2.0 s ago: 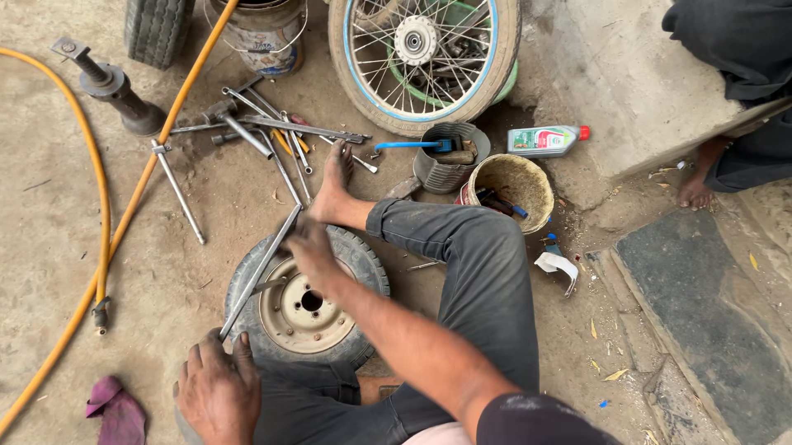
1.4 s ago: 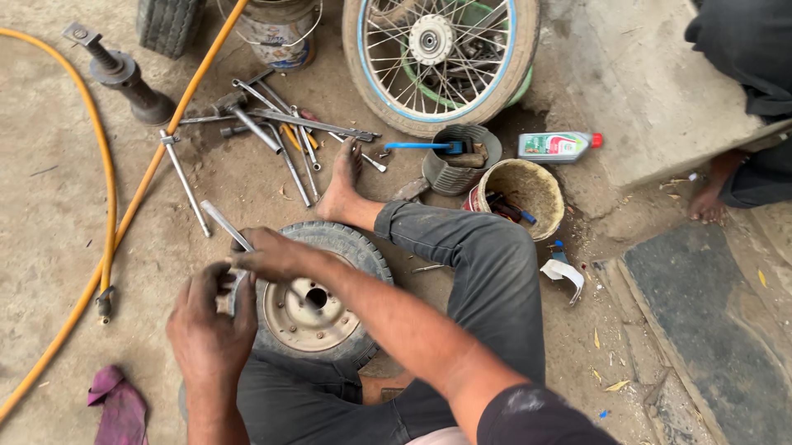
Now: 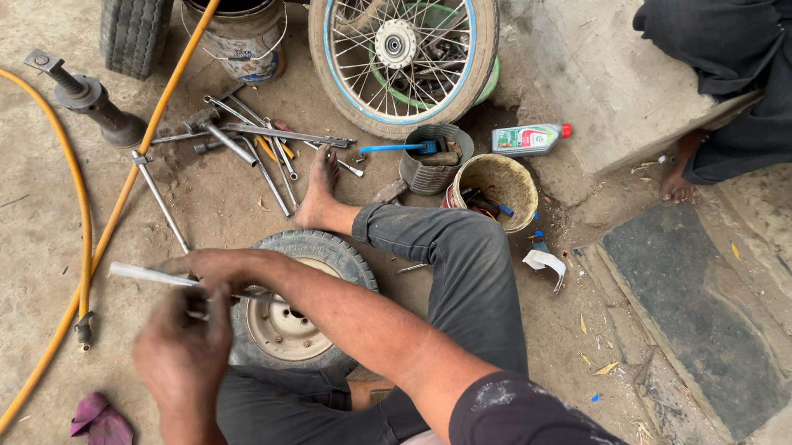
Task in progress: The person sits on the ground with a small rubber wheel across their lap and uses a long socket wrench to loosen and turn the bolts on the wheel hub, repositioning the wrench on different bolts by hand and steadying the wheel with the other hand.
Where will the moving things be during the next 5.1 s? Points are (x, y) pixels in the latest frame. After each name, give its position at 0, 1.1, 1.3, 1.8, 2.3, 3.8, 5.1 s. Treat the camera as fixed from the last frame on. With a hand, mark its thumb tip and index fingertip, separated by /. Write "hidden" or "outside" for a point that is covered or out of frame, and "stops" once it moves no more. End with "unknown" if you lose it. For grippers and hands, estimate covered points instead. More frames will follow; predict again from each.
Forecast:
long T-handle socket wrench: (204, 286) (232, 281) (228, 266) (232, 271) (217, 270) (214, 258) (203, 299)
left hand: (223, 296)/(207, 299) (269, 340)/(235, 330) (225, 266)/(205, 259) (210, 273)/(196, 293) (263, 337)/(219, 327) (219, 244)/(199, 235) (191, 260)/(174, 275)
right hand: (187, 306)/(146, 269) (226, 297)/(209, 232) (261, 274)/(226, 261) (241, 250)/(259, 236) (192, 293)/(208, 217) (249, 277)/(226, 257) (220, 309)/(217, 284)

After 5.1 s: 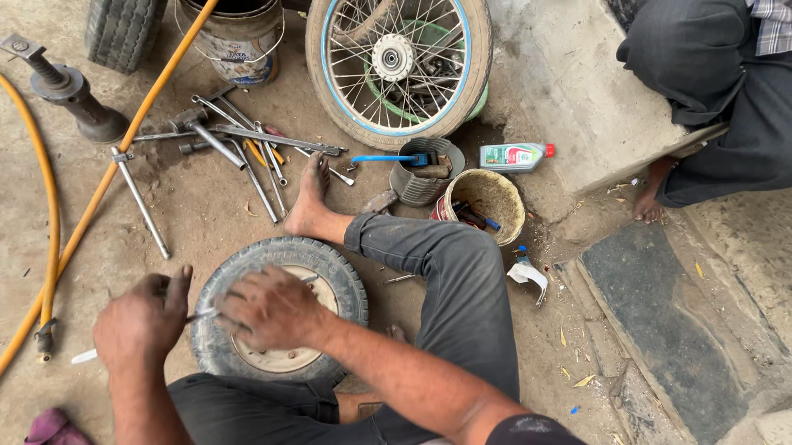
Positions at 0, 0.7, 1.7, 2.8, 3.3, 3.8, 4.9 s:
long T-handle socket wrench: (202, 315) (228, 282) (260, 289) (236, 292) (204, 301) (259, 319) (327, 325)
left hand: (190, 274)/(169, 289) (249, 262)/(249, 256) (270, 274)/(266, 255) (262, 277)/(259, 270) (259, 285)/(258, 279) (286, 293)/(278, 281) (215, 298)/(215, 301)
right hand: (222, 326)/(219, 300) (159, 426)/(158, 397) (246, 256)/(270, 241) (235, 284)/(265, 255) (251, 300)/(235, 308) (218, 331)/(236, 312) (339, 335)/(336, 324)

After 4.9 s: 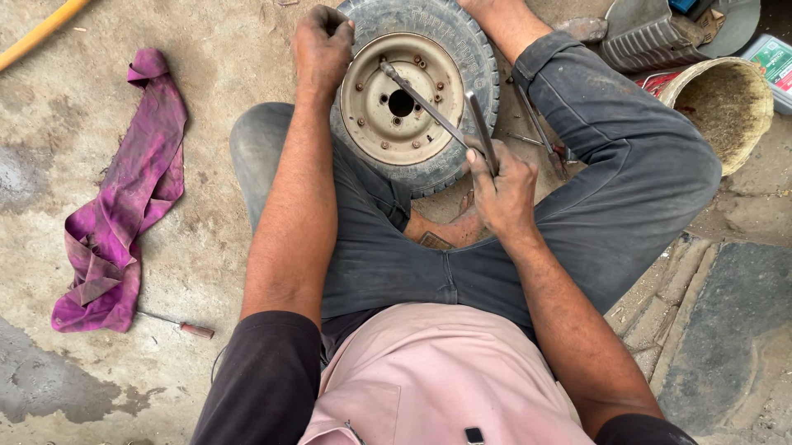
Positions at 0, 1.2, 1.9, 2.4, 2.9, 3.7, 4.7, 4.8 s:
long T-handle socket wrench: (460, 133) (352, 46) (378, 46) (398, 28) (336, 70) (373, 75) (396, 58) (397, 47)
left hand: (348, 18)/(346, 22) (245, 16)/(235, 6) (327, 105)/(299, 106) (404, 88)/(400, 92) (313, 33)/(303, 58) (360, 169)/(334, 179) (331, 23)/(290, 41) (341, 74)/(302, 79)
right hand: (468, 153)/(468, 138) (369, 65)/(374, 52) outside outside (397, 93)/(404, 77) (372, 19)/outside (490, 3)/(496, 4) outside

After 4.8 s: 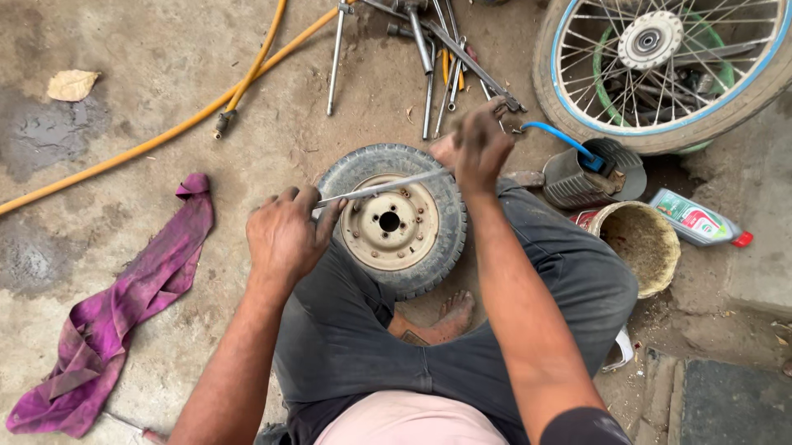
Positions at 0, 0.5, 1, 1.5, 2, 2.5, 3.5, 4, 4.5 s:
long T-handle socket wrench: (381, 189) (347, 179) (356, 219) (370, 191) (366, 183) (361, 180) (363, 174) (369, 181) (352, 182)
left hand: (341, 204)/(312, 206) (336, 198)/(316, 192) (323, 151)/(307, 159) (364, 270)/(329, 237) (340, 126)/(332, 127) (317, 241)/(307, 239) (336, 219)/(305, 187) (359, 220)/(342, 200) (322, 145)/(311, 142)
right hand: (473, 107)/(460, 125) (312, 158)/(328, 159) (384, 237)/(391, 229) (349, 178)/(402, 140) (380, 241)/(384, 192) (390, 113)/(428, 89) (406, 105)/(409, 111) (352, 189)/(332, 124) (362, 212)/(389, 179)

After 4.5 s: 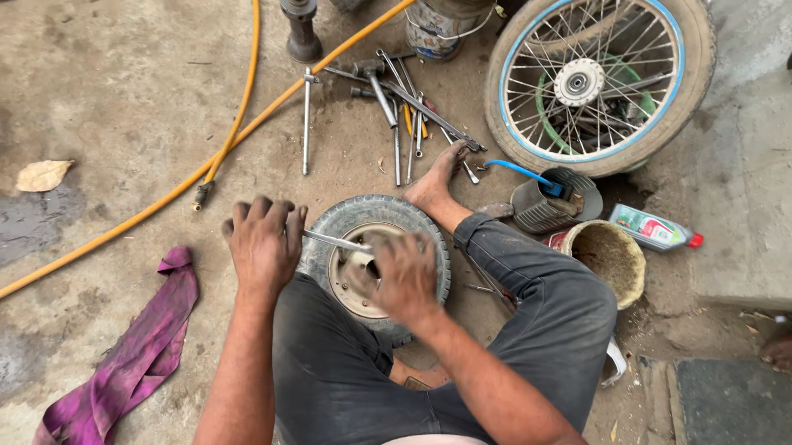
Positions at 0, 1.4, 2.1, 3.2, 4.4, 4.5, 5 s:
long T-handle socket wrench: (337, 242) (351, 242) (335, 252) (324, 270) (365, 253) (365, 242) (343, 258)
left hand: (305, 211)/(293, 209) (365, 326)/(321, 290) (305, 216)/(295, 216) (326, 231)/(314, 215) (391, 241)/(383, 238) (380, 234)/(377, 235) (372, 240)/(372, 247)
right hand: (349, 269)/(371, 234) (344, 206)/(387, 167) (317, 273)/(336, 250) (345, 239)/(351, 227) (267, 380)/(272, 354) (262, 389)/(266, 363) (400, 231)/(412, 236)

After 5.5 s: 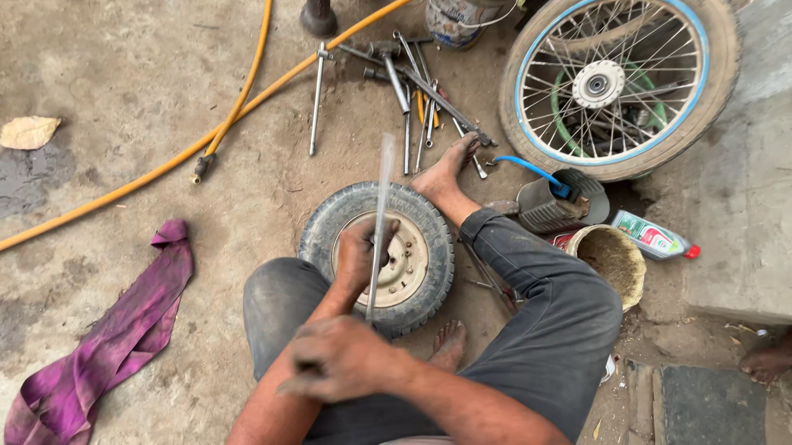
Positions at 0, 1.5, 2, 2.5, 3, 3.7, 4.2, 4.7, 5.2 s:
long T-handle socket wrench: (379, 235) (295, 255) (346, 253) (357, 290) (350, 282) (356, 276) (349, 287) (365, 259) (366, 249)
left hand: (395, 230)/(392, 237) (329, 228)/(335, 250) (369, 243)/(356, 262) (369, 278)/(366, 279) (361, 319)/(364, 317) (408, 308)/(406, 303) (343, 185)/(329, 197) (326, 291)/(292, 294) (373, 333)/(349, 317)
right hand: (289, 389)/(315, 368) (493, 268)/(499, 294) (484, 269)/(495, 294) (366, 230)/(375, 222) (357, 223)/(366, 221) (333, 230)/(334, 193) (378, 323)/(376, 312) (443, 204)/(441, 197) (358, 256)/(355, 212)

